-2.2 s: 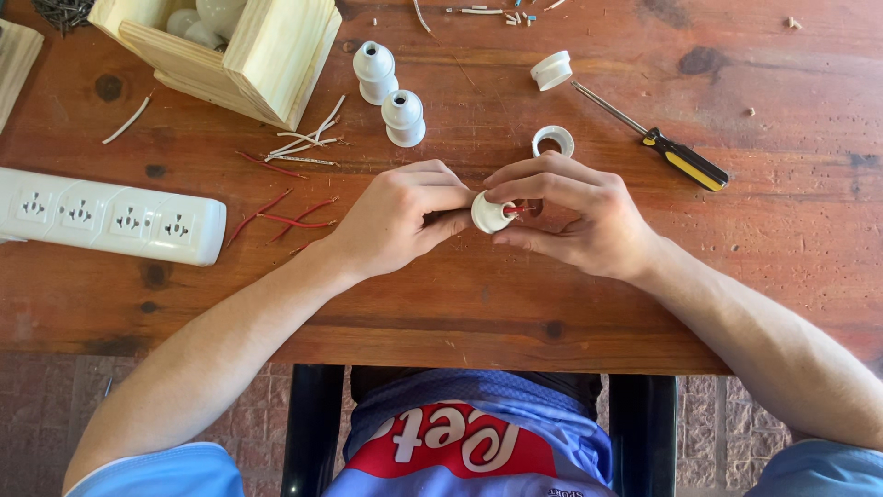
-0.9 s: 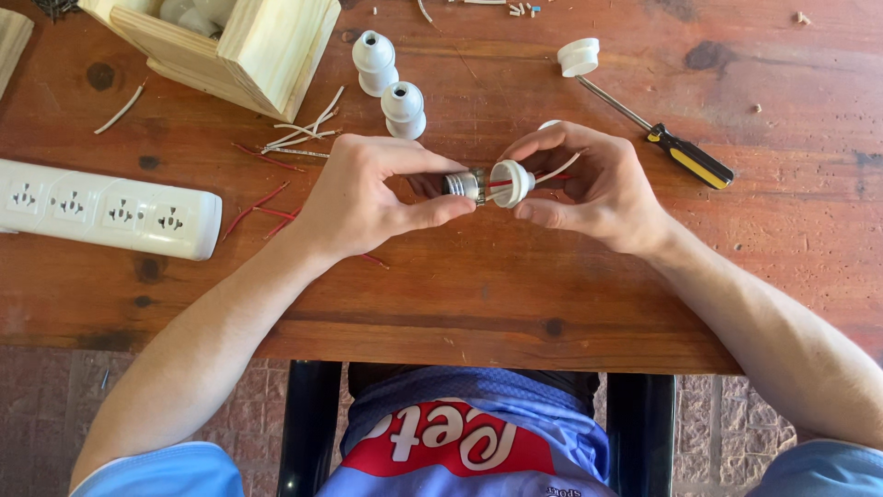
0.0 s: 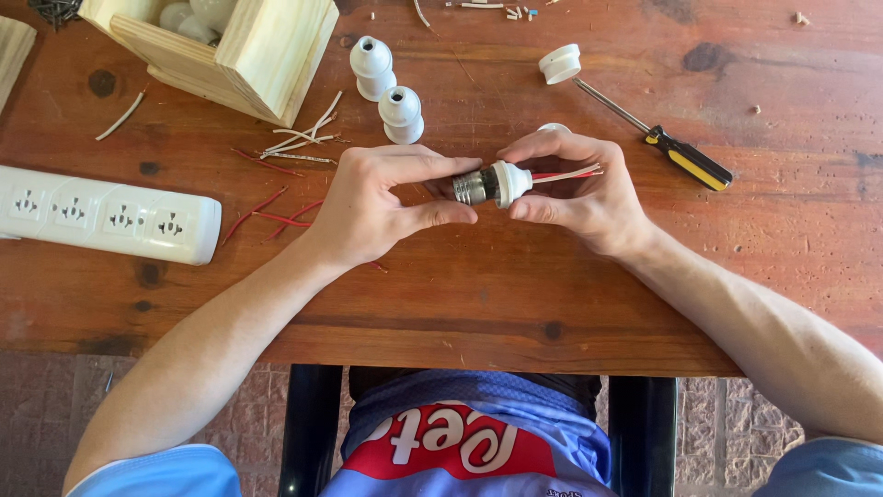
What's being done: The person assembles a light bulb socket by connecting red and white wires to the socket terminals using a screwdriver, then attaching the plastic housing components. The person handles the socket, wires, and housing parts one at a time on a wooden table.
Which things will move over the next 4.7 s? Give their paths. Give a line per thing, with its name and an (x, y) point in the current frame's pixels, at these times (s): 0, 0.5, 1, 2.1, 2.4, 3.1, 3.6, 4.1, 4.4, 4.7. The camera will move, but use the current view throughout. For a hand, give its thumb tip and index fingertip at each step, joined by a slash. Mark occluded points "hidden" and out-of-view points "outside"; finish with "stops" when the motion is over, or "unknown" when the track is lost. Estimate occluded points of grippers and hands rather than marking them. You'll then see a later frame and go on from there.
right hand: (510, 213)/(511, 160) (508, 205)/(508, 156) (508, 206)/(506, 160) (509, 200)/(510, 155) (512, 196)/(513, 151) (506, 199)/(502, 152) stops

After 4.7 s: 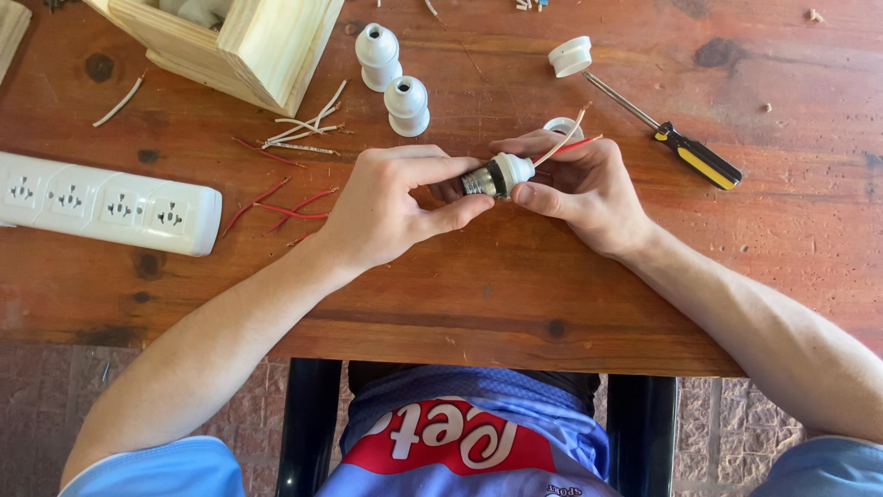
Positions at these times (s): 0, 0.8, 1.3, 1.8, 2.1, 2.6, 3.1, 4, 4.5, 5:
metal socket core with red and white wires: (481, 181) (482, 190) (482, 191) (483, 189) (484, 192) (482, 217) (492, 204) (492, 195) stops
white plastic socket cap: (513, 173) (508, 178) (507, 183) (508, 180) (508, 179) (506, 203) (508, 182) (492, 174) (493, 171) (492, 165)
left hand: (490, 203)/(488, 167) (490, 217)/(485, 164) (490, 213)/(484, 169) (489, 213)/(484, 164) (486, 208)/(489, 167) (489, 233)/(484, 193) (497, 236)/(501, 160) (492, 222)/(480, 160) (492, 216)/(474, 163) (490, 214)/(474, 165)
right hand: (512, 190)/(504, 149) (502, 204)/(497, 156) (500, 211)/(498, 161) (505, 208)/(501, 154) (504, 209)/(500, 159) (506, 232)/(496, 185) (518, 205)/(510, 140) (490, 227)/(489, 160) (495, 221)/(495, 155) (490, 221)/(508, 161)

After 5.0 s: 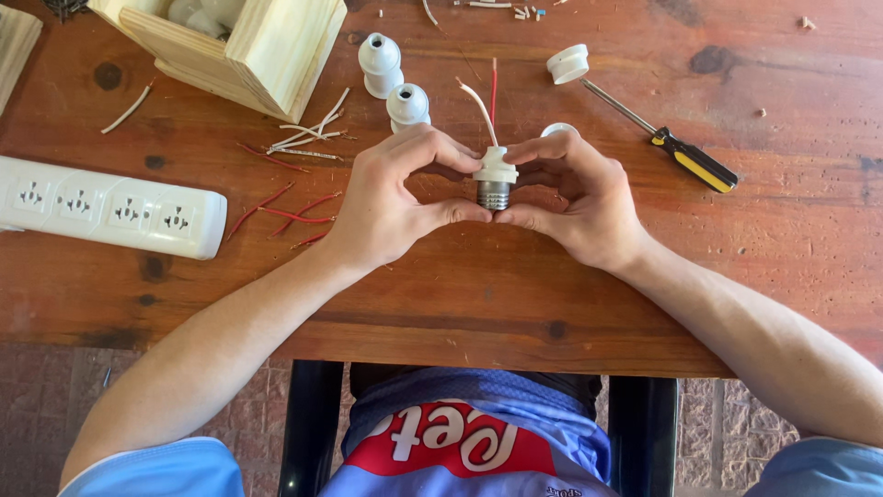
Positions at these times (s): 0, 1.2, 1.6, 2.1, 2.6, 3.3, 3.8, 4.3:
metal socket core with red and white wires: (494, 195) (494, 216) (495, 215) (519, 201) (507, 213) stops
white plastic socket cap: (494, 167) (481, 194) (482, 194) (502, 180) (489, 195) stops
left hand: (493, 215)/(477, 167) (471, 163)/(460, 137) (471, 162)/(452, 144) (432, 133)/(442, 119) (435, 135)/(433, 141) (433, 129)/(431, 133) (440, 131)/(437, 144) (434, 130)/(430, 124)
right hand: (493, 222)/(509, 163) (492, 234)/(485, 191) (492, 232)/(486, 189) (526, 214)/(506, 171) (506, 229)/(491, 185) (501, 224)/(489, 187) stops

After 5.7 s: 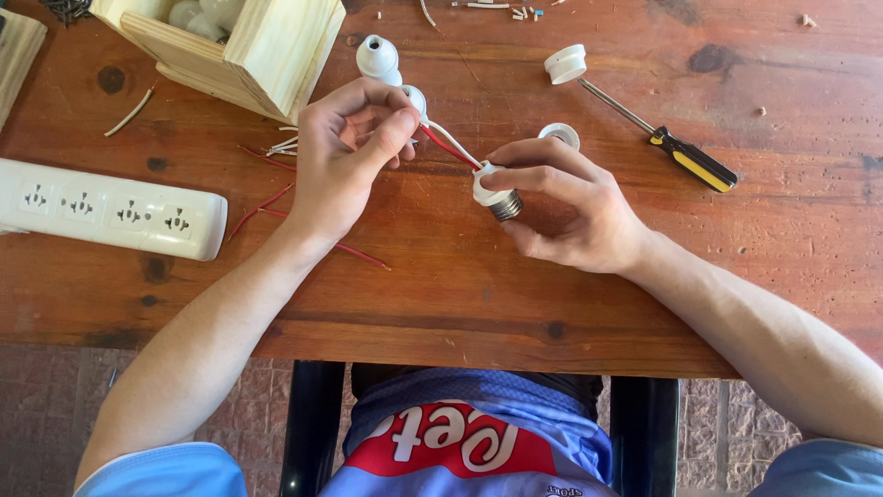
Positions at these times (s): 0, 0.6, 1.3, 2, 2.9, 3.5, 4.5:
metal socket core with red and white wires: (505, 206) (506, 205) (499, 204) (477, 154) (494, 169) (485, 158) (486, 161)
white plastic socket cap: (491, 186) (491, 185) (484, 184) (450, 143) (468, 161) (457, 148) (459, 151)
white plastic flared end ring: (559, 137) (559, 137) (559, 137) (557, 143) (513, 173) (553, 141) (550, 138)
left hand: (414, 116)/(413, 120) (409, 114)/(414, 116) (480, 196)/(474, 161) (451, 159)/(452, 126) (476, 183)/(466, 137) (459, 165)/(454, 133) (462, 168)/(456, 137)
right hand: (504, 221)/(490, 184) (506, 220)/(490, 176) (495, 223)/(502, 153) (535, 164)/(555, 109) (508, 206)/(524, 152) (531, 162)/(538, 111) (541, 129)/(568, 65)

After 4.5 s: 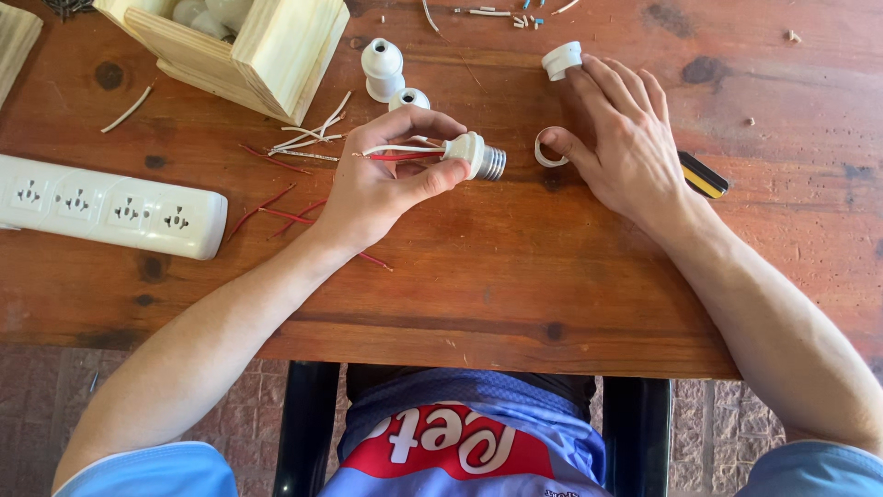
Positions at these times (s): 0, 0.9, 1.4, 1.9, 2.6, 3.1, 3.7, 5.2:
metal socket core with red and white wires: (491, 163) (500, 169) (500, 183) hidden hidden hidden hidden (533, 189)
white plastic socket cap: (465, 153) (473, 161) (484, 179) (486, 187) (486, 186) (499, 208) (494, 195) (492, 193)
white plastic threaded collar: (561, 61) (519, 174) (514, 185) (512, 190) (512, 196) (528, 211) (526, 196) (522, 192)
left hand: (468, 169)/(462, 139) (481, 182)/(474, 137) (488, 203)/(484, 154) (490, 214)/(489, 161) (496, 212)/(486, 169) (504, 238)/(508, 180) (499, 229)/(499, 174) (502, 222)/(499, 166)
right hand: (542, 133)/(568, 72) (501, 203)/(526, 155) (496, 207)/(519, 167) (507, 208)/(509, 172) (492, 212)/(512, 175) (529, 189)/(503, 228) (534, 197)/(489, 166) (515, 201)/(512, 187)

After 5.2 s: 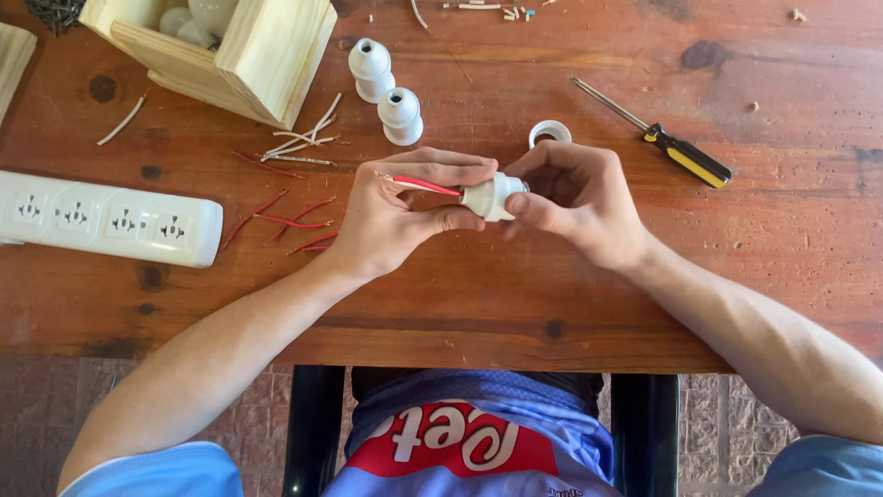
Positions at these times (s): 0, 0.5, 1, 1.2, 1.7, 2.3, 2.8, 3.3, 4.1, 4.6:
metal socket core with red and white wires: (521, 191) (522, 199) (522, 208) (519, 209) (488, 165) (501, 173) (496, 179) (493, 186) (501, 187) (506, 183)
white plastic socket cap: (480, 196) (486, 212) (478, 205) (478, 209) (444, 159) (461, 169) (459, 175) (458, 178) (461, 174) (466, 179)
white plastic flared end ring: (549, 135) (549, 135) (549, 135) (549, 135) (549, 135) (516, 178) (511, 181) (507, 189) (514, 193) (520, 186)
white plastic threaded collar: (508, 195) (512, 212) (508, 205) (507, 208) (472, 164) (487, 172) (484, 177) (480, 184) (488, 184) (493, 182)
left hand: (491, 225)/(485, 169) (498, 237)/(498, 195) (492, 234)/(486, 177) (490, 239)/(486, 185) (454, 181)/(449, 133) (474, 187)/(465, 139) (471, 183)/(465, 151) (463, 173)/(467, 157) (481, 210)/(475, 150) (480, 212)/(478, 150)
right hand: (504, 203)/(502, 188) (509, 197)/(501, 216) (493, 244)/(503, 195) (492, 238)/(492, 209) (535, 174)/(549, 93) (503, 206)/(517, 149) (507, 188)/(502, 171) (519, 192)/(506, 186) (514, 200)/(493, 193) (537, 179)/(485, 154)

